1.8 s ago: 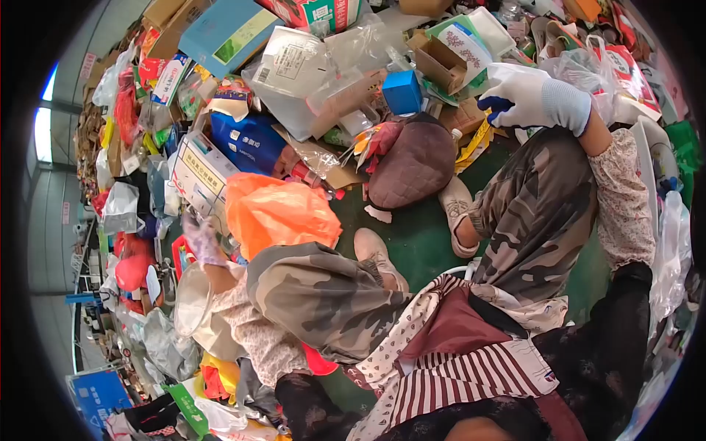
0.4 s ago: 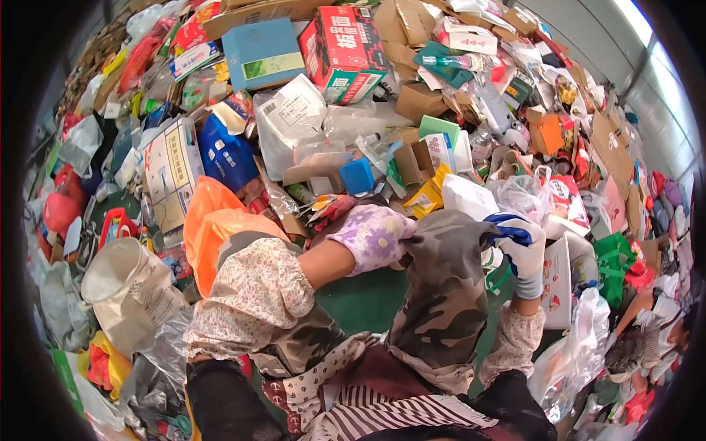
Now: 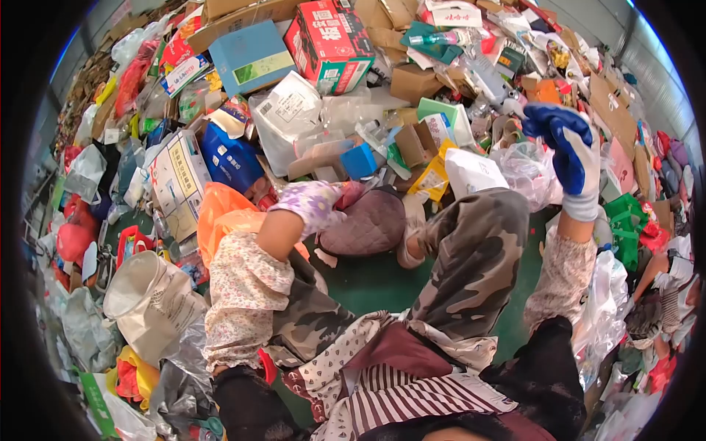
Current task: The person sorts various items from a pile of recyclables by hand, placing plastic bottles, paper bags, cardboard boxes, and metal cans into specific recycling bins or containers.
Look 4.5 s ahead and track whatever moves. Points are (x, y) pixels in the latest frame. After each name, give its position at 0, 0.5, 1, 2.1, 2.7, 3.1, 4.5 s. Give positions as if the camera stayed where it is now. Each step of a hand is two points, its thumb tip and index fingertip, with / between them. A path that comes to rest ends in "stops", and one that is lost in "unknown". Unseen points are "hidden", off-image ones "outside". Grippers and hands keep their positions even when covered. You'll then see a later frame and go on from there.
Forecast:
brown quilted cap: (366, 224) (366, 224) (371, 198) (287, 212) (300, 209) stops
string of brown wooden beads: hidden hidden hidden (326, 211) (326, 211) hidden (270, 118)
left hand: (342, 219)/(337, 199) (342, 260)/(350, 229) (345, 213)/(345, 203) (261, 230)/(261, 228) (313, 206)/(315, 200) (331, 217)/(321, 204) (264, 96)/(294, 82)
right hand: (559, 126)/(541, 112) (446, 161)/(437, 150) (459, 179)/(460, 174) (433, 181)/(436, 176) (432, 177)/(424, 166) (414, 179)/(407, 162) (331, 145)/(304, 140)

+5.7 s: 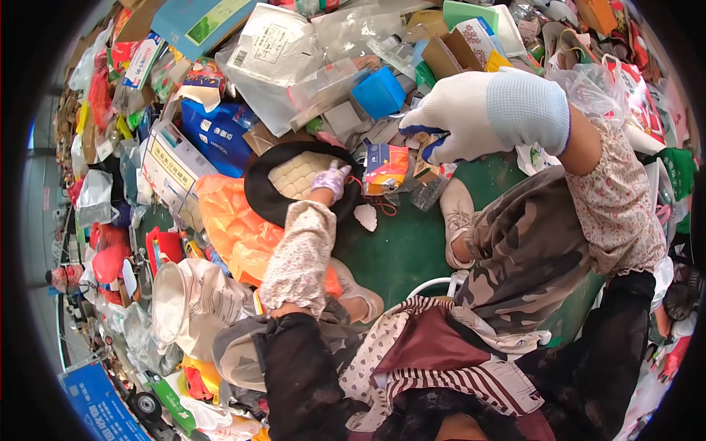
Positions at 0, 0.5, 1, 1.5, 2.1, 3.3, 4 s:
string of brown wooden beads: hidden (325, 166) (328, 104) (288, 128) (275, 147) (273, 135) (274, 125)
left hand: (336, 180)/(347, 168) (328, 159)/(330, 152) (330, 102)/(345, 85) (257, 128)/(300, 117) (220, 125)/(284, 124) (216, 124)/(269, 89) (251, 106)/(276, 93)
right hand: (438, 157)/(416, 127) (442, 159)/(435, 138) (381, 129)/(347, 72) (327, 110)/(291, 96) (283, 184)/(215, 129) (310, 141)/(302, 123) (342, 106)/(304, 41)

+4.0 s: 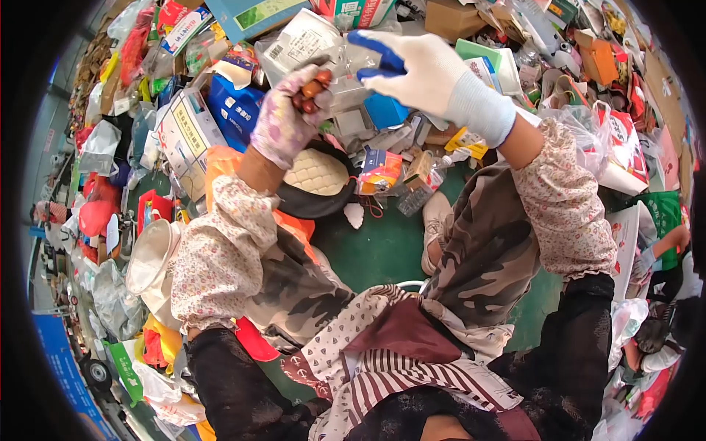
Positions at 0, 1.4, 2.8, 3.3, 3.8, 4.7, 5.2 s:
brown quilted cap: (314, 178) (300, 133) (341, 70) (398, 39) (423, 30) (440, 26) (412, 42)
string of brown wooden beads: (310, 92) (366, 215) (366, 215) (366, 215) (366, 215) hidden hidden
left hand: (306, 67)/(323, 65) (286, 145)/(272, 138) (326, 54)/(330, 52) (362, 46)/(363, 42) (366, 61)/(360, 56) (206, 210)/(197, 208) (245, 355)/(242, 353)
right hand: (368, 75)/(355, 34) (433, 87)/(422, 64) (339, 31)/(345, 30) (419, 23)/(422, 28) (456, 24)/(446, 20) (492, 22)/(476, 17) (464, 22)/(449, 16)

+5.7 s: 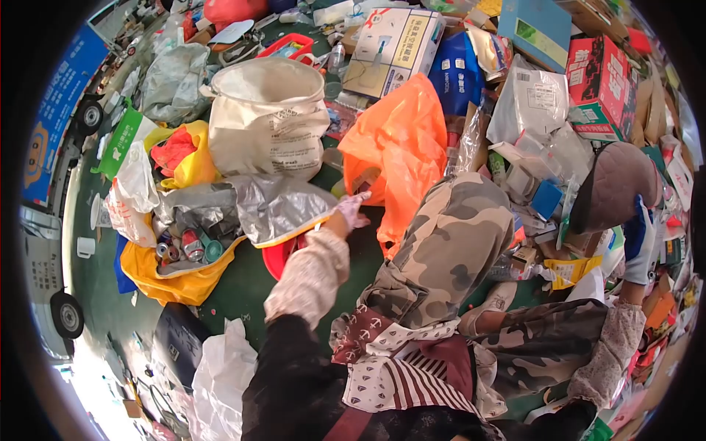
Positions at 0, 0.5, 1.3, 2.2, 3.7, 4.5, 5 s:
brown quilted cap: (616, 187) (616, 196) (610, 188) (394, 65) (211, 180) stops
orange plastic bag: (397, 149) (423, 153) (400, 159) (400, 159) (400, 159) (401, 162) (443, 148)
yellow insulated bag with silver lining: (210, 234) (205, 250) stops
yellow bag of clothes: (182, 154) (182, 154) (177, 162) (173, 169) (195, 169) stops
left hand: (369, 213)/(369, 194) (393, 155)/(391, 155) (222, 178)/(218, 178) (363, 127)/(352, 112) (233, 197)/(235, 190) (287, 179)/(286, 179) (482, 174)/(482, 169)
right hand: (636, 209)/(634, 195) (633, 225)/(636, 207) (638, 208)/(631, 199) (404, 56)/(408, 55) (346, 157)/(344, 131) (439, 151)/(443, 131) (475, 154)/(478, 129)

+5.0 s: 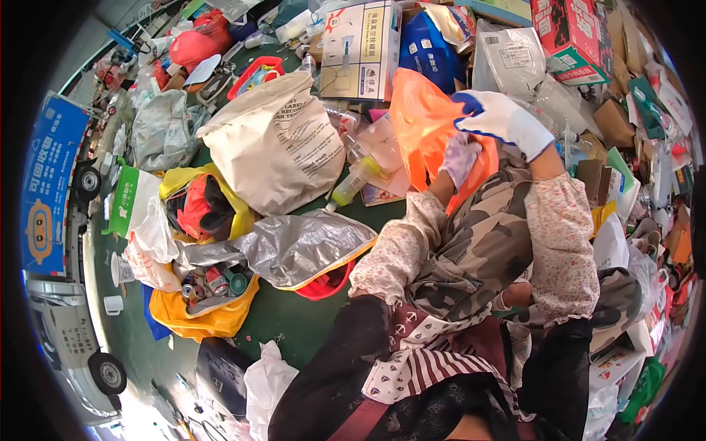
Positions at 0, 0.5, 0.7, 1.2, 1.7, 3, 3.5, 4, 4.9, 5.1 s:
orange plastic bag: (432, 127) (497, 129) (528, 138) (563, 155) (556, 158) stops
yellow-green plastic bottle: (352, 184) (352, 184) (352, 184) (368, 178) (410, 196) stops
clear glass cup: (344, 119) (344, 119) (344, 119) (344, 119) (352, 132) (298, 433) (165, 298) (348, 335) hidden hidden
white woven sack: (268, 384) (268, 384) (268, 384) (268, 384) (268, 384) (296, 420) (281, 327) (275, 331) (272, 366) (270, 377)
left hand: (476, 144)/(475, 138) (447, 159)/(453, 146) (405, 164)/(401, 156) (377, 183)/(359, 168) (374, 159)/(362, 149) (311, 407)/(298, 421) (181, 306)/(166, 301) (334, 333)/(334, 320) (241, 354)/(213, 345) (237, 357)/(204, 362)
right hand: (461, 125)/(458, 100) (557, 169)/(547, 160) (582, 181)/(570, 168) (612, 213)/(608, 192) (531, 238)/(533, 239) (495, 211)/(500, 202) (559, 150)/(544, 135) (515, 281)/(457, 255) (293, 341)/(288, 339) (295, 336)/(290, 336)

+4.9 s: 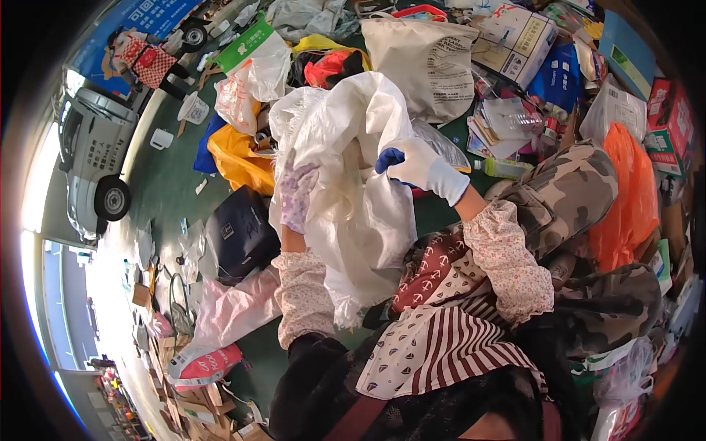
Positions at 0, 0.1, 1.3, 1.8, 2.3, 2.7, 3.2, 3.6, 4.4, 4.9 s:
white woven sack: (351, 187) (350, 185) (314, 191) (351, 213) (357, 216) (367, 197) (357, 230) stops
dark navy box: (240, 234) (240, 234) (240, 234) (240, 234) (240, 234) (240, 234) (240, 234) (240, 234) (240, 236) (234, 248)
left hand: (311, 177)/(290, 156) (298, 185)/(264, 168) (286, 150)/(253, 129) (308, 180)/(311, 167) (313, 206)/(281, 186) (321, 241)/(311, 235) (257, 258)/(263, 250) (271, 238)/(255, 226) (243, 247)/(224, 248) (267, 249)/(258, 249)
right hand: (390, 172)/(384, 171) (397, 169)/(391, 168) (417, 182)/(411, 186) (363, 181)/(350, 136) (396, 145)/(386, 146) (405, 128)/(398, 130) (404, 169)/(418, 162) (420, 102)/(413, 90) (546, 95)/(538, 91) (562, 104)/(555, 99)

